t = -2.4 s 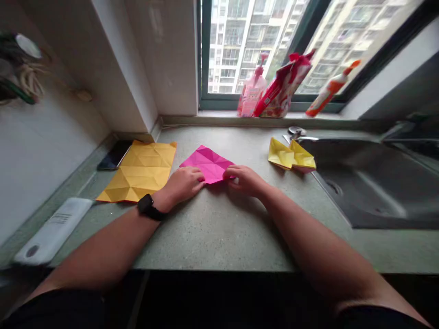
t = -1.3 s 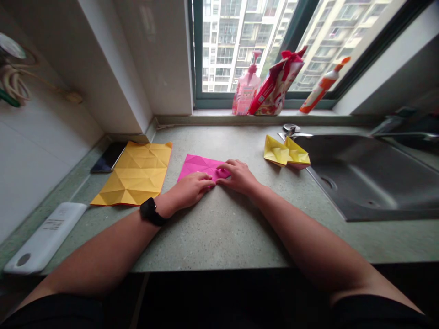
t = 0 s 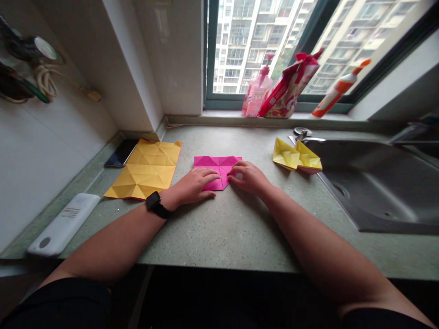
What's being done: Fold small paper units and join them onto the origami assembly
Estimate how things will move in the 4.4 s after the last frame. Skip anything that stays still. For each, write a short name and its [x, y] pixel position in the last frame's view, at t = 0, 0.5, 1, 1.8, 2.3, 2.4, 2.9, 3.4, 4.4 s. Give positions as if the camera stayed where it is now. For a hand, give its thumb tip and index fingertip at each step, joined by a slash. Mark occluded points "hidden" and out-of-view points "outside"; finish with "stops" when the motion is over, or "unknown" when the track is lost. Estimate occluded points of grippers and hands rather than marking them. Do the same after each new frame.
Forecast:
pink origami paper: [218, 171] [221, 170] [217, 172] [219, 173] [220, 175] [221, 174] [220, 174] [220, 175] [212, 186]
left hand: [215, 196]/[221, 182] [215, 184]/[216, 183] [211, 186]/[213, 188] [216, 192]/[220, 190] [219, 201]/[225, 196] [220, 202]/[224, 196] [215, 198]/[220, 193] [204, 180]/[200, 181] [211, 182]/[210, 177]
right hand: [228, 177]/[227, 178] [229, 177]/[231, 177] [226, 184]/[227, 179] [225, 183]/[223, 180] [221, 184]/[219, 179] [221, 185]/[219, 179] [221, 186]/[218, 178] [220, 186]/[217, 179] [228, 191]/[215, 190]

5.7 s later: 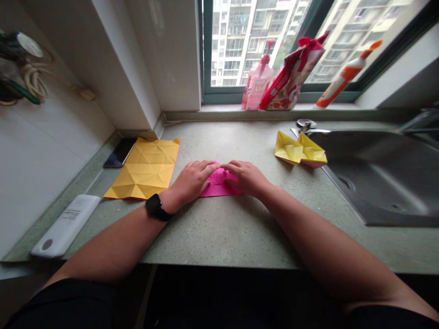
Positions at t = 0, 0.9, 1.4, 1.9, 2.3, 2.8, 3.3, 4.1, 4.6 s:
pink origami paper: [219, 183] [223, 181] [223, 181] [218, 181] [217, 181] [218, 180] [221, 180] [221, 178] [218, 167]
left hand: [209, 179]/[219, 168] [215, 186]/[222, 187] [214, 184]/[222, 185] [205, 184]/[204, 173] [197, 174]/[194, 166] [205, 182]/[203, 173] [208, 180]/[212, 176] [209, 179]/[208, 171] [209, 172]/[200, 146]
right hand: [227, 178]/[219, 169] [243, 181]/[237, 165] [242, 169]/[238, 161] [231, 180]/[230, 180] [233, 179]/[230, 180] [231, 173]/[232, 171] [235, 174]/[233, 169] [235, 167]/[231, 169] [236, 162]/[233, 160]

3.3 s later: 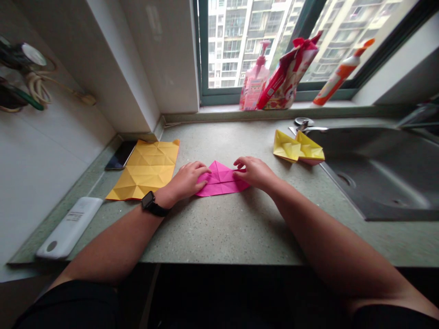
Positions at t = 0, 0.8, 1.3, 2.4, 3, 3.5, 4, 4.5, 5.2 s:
pink origami paper: [221, 180] [221, 178] [217, 166] [218, 169] [211, 175] [212, 178] [214, 176] [216, 172] [219, 175]
left hand: [208, 180]/[211, 176] [209, 179]/[208, 171] [209, 172]/[199, 147] [203, 169]/[210, 154] [201, 180]/[211, 180] [214, 184]/[209, 185] [213, 194]/[217, 182] [208, 183]/[213, 176] [212, 185]/[218, 187]
right hand: [234, 174]/[233, 169] [234, 166]/[230, 168] [234, 161]/[231, 160] [229, 168]/[219, 166] [223, 188]/[218, 186] [237, 174]/[219, 171] [226, 187]/[220, 185] [225, 182]/[220, 181] [225, 179]/[225, 175]

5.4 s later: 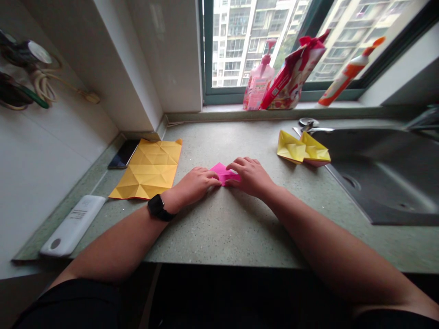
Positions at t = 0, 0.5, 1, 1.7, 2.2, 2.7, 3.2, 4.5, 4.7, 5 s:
pink origami paper: [222, 175] [224, 176] [225, 176] [224, 176] [220, 175] [217, 176] [218, 174] [214, 175] stops
left hand: [214, 186]/[222, 187] [213, 186]/[221, 188] [210, 183]/[219, 186] [211, 184]/[219, 188] [212, 183]/[215, 179] [188, 176]/[194, 165] [208, 187]/[212, 188] [219, 200]/[222, 185] [220, 200]/[227, 182] [221, 202]/[227, 186]
right hand: [225, 181]/[226, 172] [239, 185]/[235, 168] [248, 178]/[242, 165] [255, 167]/[247, 155] [228, 183]/[224, 182] [228, 182]/[225, 181] [228, 179]/[226, 179] [232, 182]/[232, 184] [230, 179]/[231, 181] [228, 181]/[224, 174]

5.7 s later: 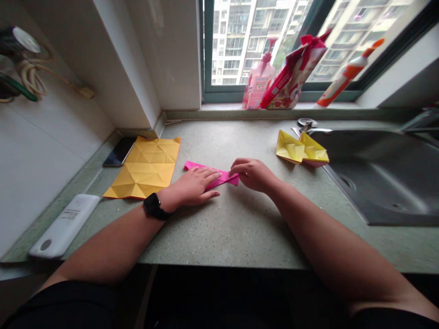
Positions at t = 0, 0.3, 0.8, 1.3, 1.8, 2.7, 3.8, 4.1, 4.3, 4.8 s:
pink origami paper: [215, 175] [218, 175] [225, 173] [225, 170] [223, 170] [226, 169] [227, 153] [221, 167] [223, 171] [217, 170]
left hand: [219, 195]/[222, 179] [211, 182]/[212, 173] [204, 176]/[210, 175] [210, 177]/[214, 174] [200, 178]/[206, 178] [211, 183]/[209, 184] [203, 167]/[206, 163] [205, 174]/[207, 176] [213, 188]/[214, 186] [217, 197]/[219, 182]
right hand: [239, 173]/[229, 178] [242, 172]/[231, 176] [242, 168]/[234, 170] [222, 186]/[214, 185] [220, 189]/[213, 187] [234, 166]/[236, 166] [247, 155]/[244, 135] [259, 150]/[259, 131] [250, 155]/[241, 147] [225, 180]/[220, 181]

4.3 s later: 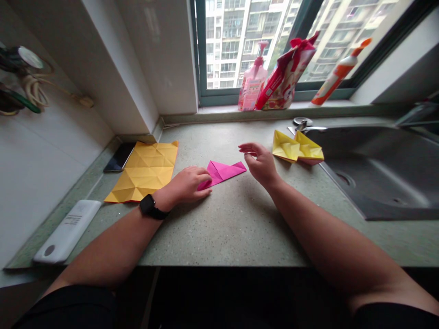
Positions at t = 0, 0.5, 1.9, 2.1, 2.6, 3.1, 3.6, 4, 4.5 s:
pink origami paper: [220, 173] [214, 171] [206, 171] [206, 171] [205, 171] [206, 172] [224, 174] stops
left hand: [211, 189]/[212, 187] [215, 198]/[217, 184] [214, 198]/[217, 184] [215, 197]/[218, 184] [214, 197]/[218, 186] [216, 193]/[219, 176] [202, 182]/[212, 178] [208, 183]/[216, 178] [207, 185]/[209, 192]
right hand: [246, 156]/[237, 148] [223, 181]/[218, 182] [224, 179]/[225, 180] [224, 178]/[225, 180] [226, 179]/[224, 173] [226, 178]/[222, 180] [235, 167]/[232, 167] [224, 179]/[221, 181] [224, 178]/[221, 181]

